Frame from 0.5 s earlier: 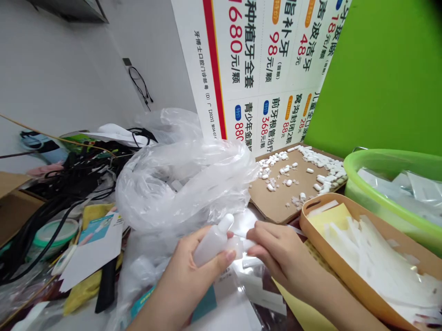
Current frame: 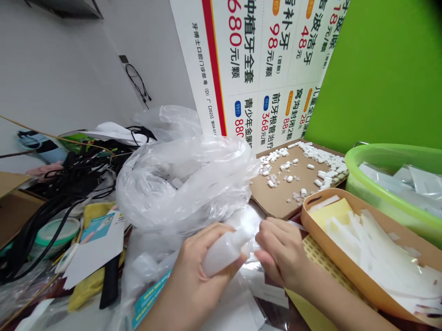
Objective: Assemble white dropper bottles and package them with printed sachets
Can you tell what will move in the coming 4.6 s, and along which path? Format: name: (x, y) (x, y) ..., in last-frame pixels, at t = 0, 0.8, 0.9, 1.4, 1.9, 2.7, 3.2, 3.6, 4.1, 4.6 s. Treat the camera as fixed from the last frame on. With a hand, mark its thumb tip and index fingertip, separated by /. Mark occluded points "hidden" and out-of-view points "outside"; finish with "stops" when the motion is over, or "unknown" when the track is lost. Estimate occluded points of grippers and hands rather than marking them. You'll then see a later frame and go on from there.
white dropper bottle: (224, 252) (226, 248) (233, 262) (189, 210) (154, 202) (187, 225) (206, 225) (216, 230) (234, 239) (260, 214)
white dropper bottle: hidden hidden hidden hidden hidden hidden (264, 214) (237, 224) (251, 249) (260, 227)
teal and white printed sachet: (231, 308) (231, 308) (231, 308) (231, 308) (231, 308) (231, 308) (231, 308) (231, 308) (231, 308) (202, 313)
large translucent plastic bag: (183, 187) (183, 187) (183, 187) (183, 187) (155, 182) (164, 180) stops
left hand: (243, 254)/(247, 249) (241, 244)/(239, 246) (241, 255)/(245, 251) (207, 210)/(201, 207) (165, 204)/(160, 204) (208, 236)/(206, 228) (231, 230)/(227, 234) (230, 237)/(242, 248) (243, 256)/(252, 229) (192, 276)/(186, 262)
right hand: (255, 251)/(264, 257) (240, 248)/(259, 263) (247, 233)/(257, 260) (236, 222)/(231, 199) (226, 188)/(227, 179) (249, 233)/(247, 220) (261, 226)/(263, 222) (243, 248)/(242, 213) (247, 259)/(243, 229) (277, 229)/(259, 207)

